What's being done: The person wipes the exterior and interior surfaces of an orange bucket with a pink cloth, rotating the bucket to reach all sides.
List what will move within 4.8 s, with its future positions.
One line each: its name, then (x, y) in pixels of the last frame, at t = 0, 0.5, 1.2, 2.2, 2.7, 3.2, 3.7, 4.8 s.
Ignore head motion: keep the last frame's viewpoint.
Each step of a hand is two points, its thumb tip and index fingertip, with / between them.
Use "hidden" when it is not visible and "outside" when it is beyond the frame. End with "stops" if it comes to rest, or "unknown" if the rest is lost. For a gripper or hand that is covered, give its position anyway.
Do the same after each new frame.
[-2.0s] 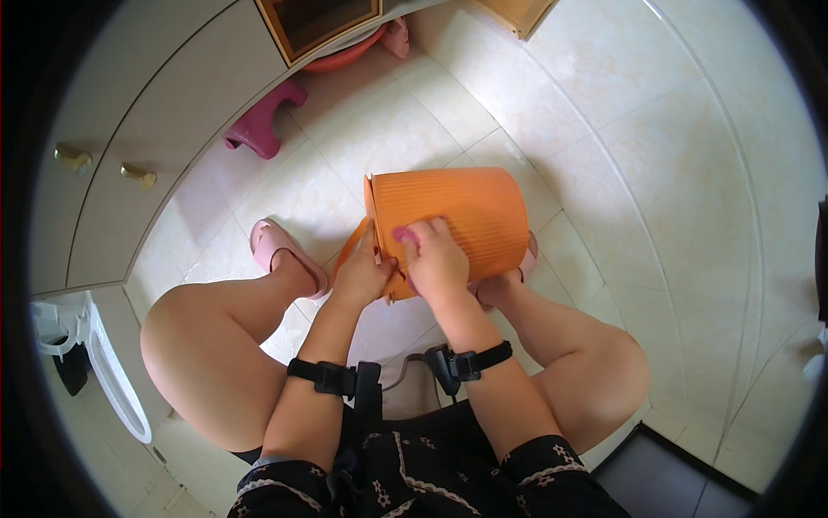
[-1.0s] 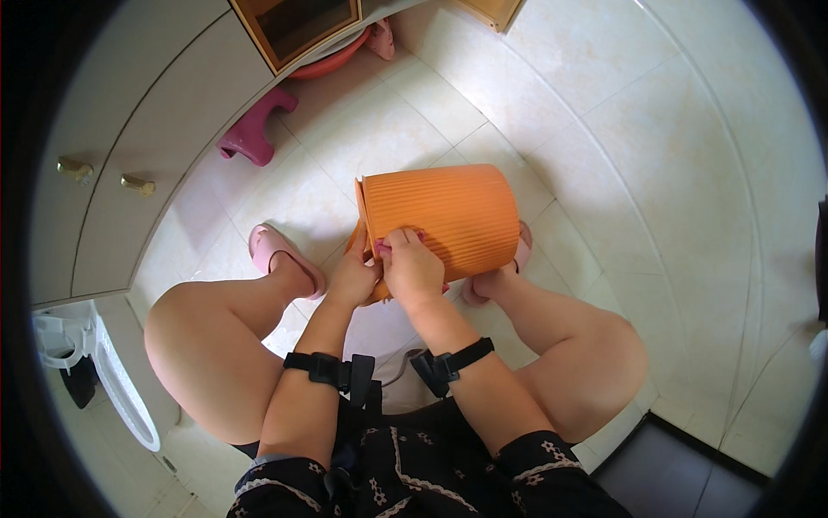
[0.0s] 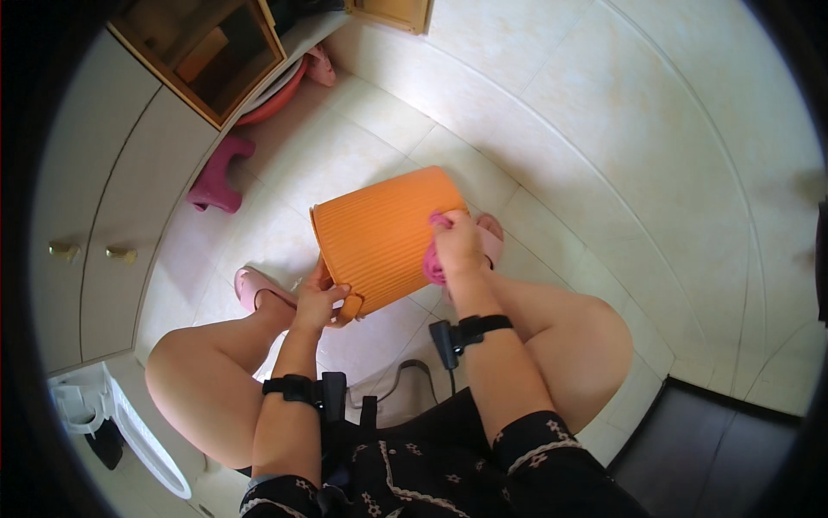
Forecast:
pink cloth: (436, 253) (402, 260) (436, 250) (358, 246) (376, 232) (398, 258) (411, 257) (342, 230)
left hand: (346, 293)/(328, 252) (345, 294)/(325, 252) (352, 290)/(326, 248) (353, 294)/(328, 249) (356, 296)/(330, 253) (363, 293)/(336, 250) (361, 293)/(335, 254) (355, 297)/(326, 256)
right hand: (437, 219)/(438, 220) (401, 236)/(404, 233) (428, 222)/(425, 218) (352, 264)/(349, 260) (358, 249)/(357, 247) (396, 231)/(398, 225) (419, 218)/(417, 214) (336, 272)/(334, 235)

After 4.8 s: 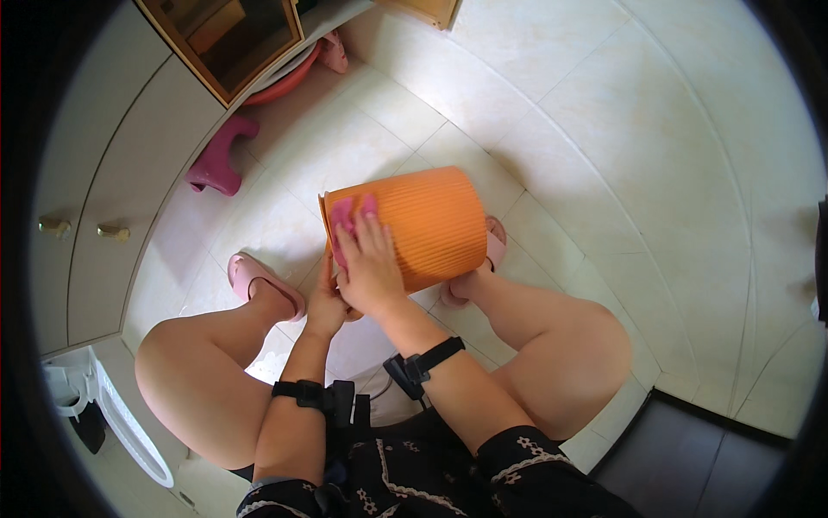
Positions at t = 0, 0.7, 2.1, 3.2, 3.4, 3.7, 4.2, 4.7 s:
orange ribbed bucket with lid: (404, 236) (400, 235) (407, 231) (408, 234) (404, 235) (398, 240) (392, 251) (398, 253)
pink cloth: (351, 221) (350, 234) (450, 227) (404, 231) (469, 223) (349, 232) (409, 219) (413, 210)
left hand: (358, 291)/(330, 247) (344, 259)/(335, 243) (372, 272)/(343, 253) (365, 280)/(344, 257) (364, 283)/(343, 259) (356, 294)/(335, 274) (352, 265)/(332, 259) (348, 265)/(331, 251)
right hand: (341, 265)/(343, 226) (362, 273)/(354, 240) (458, 220)/(453, 212) (411, 231)/(401, 211) (473, 213)/(471, 196) (359, 266)/(343, 251) (413, 231)/(403, 221) (413, 231)/(406, 215)

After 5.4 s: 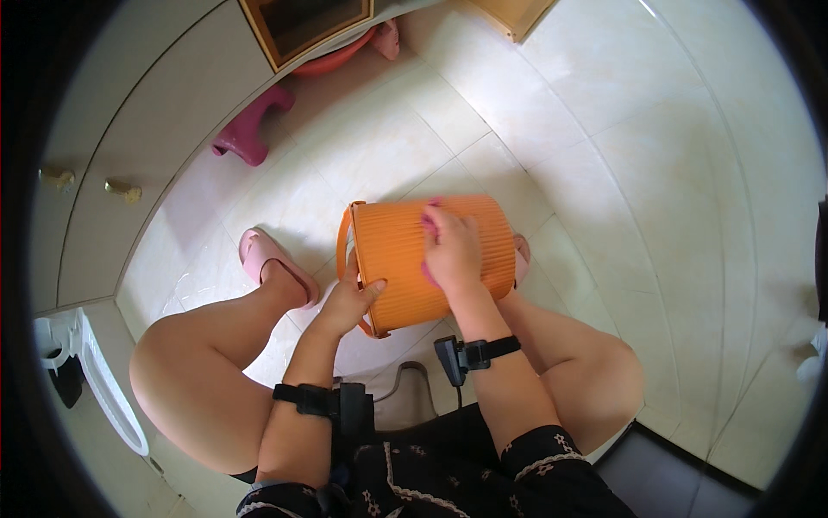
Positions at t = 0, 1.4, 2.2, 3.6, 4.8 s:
pink cloth: (430, 233) (387, 246) (382, 249) (467, 265) (423, 244)
right hand: (432, 229)/(429, 212) (400, 270)/(390, 257) (401, 270)/(386, 256) (459, 269)/(473, 217) (420, 254)/(429, 230)

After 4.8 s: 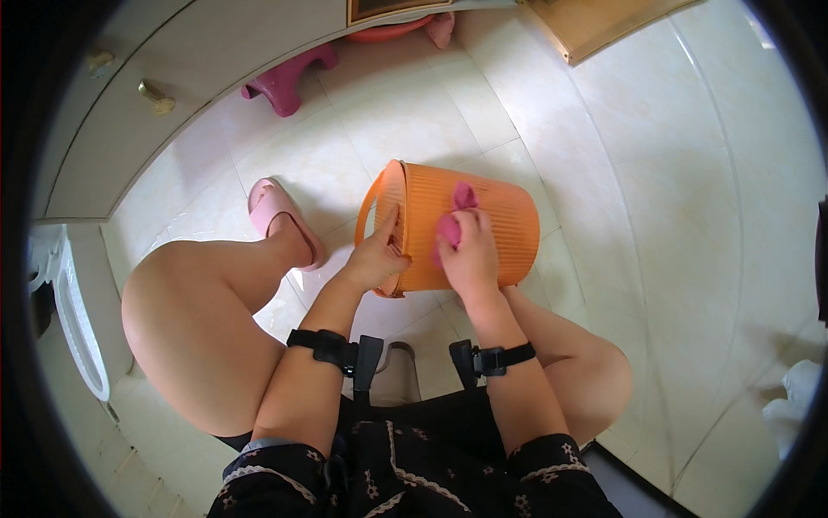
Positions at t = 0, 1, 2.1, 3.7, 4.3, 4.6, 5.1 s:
orange ribbed bucket with lid: (455, 229) (410, 188) (438, 206) (470, 214) (476, 196) stops
pink cloth: (452, 224) (461, 263) (501, 211) (462, 235) (469, 287) (453, 305) (446, 298)
left hand: (408, 263)/(392, 205) (382, 225)/(378, 161) (404, 251)/(413, 202) (421, 234)/(387, 209) (426, 225)/(375, 176) (237, 149)/(176, 67) (162, 115)/(167, 64)
right hand: (447, 234)/(461, 212) (465, 247)/(464, 243) (501, 212)/(519, 203) (464, 233)/(465, 208) (473, 280)/(476, 255) (447, 294)/(448, 281) (436, 288)/(447, 275)

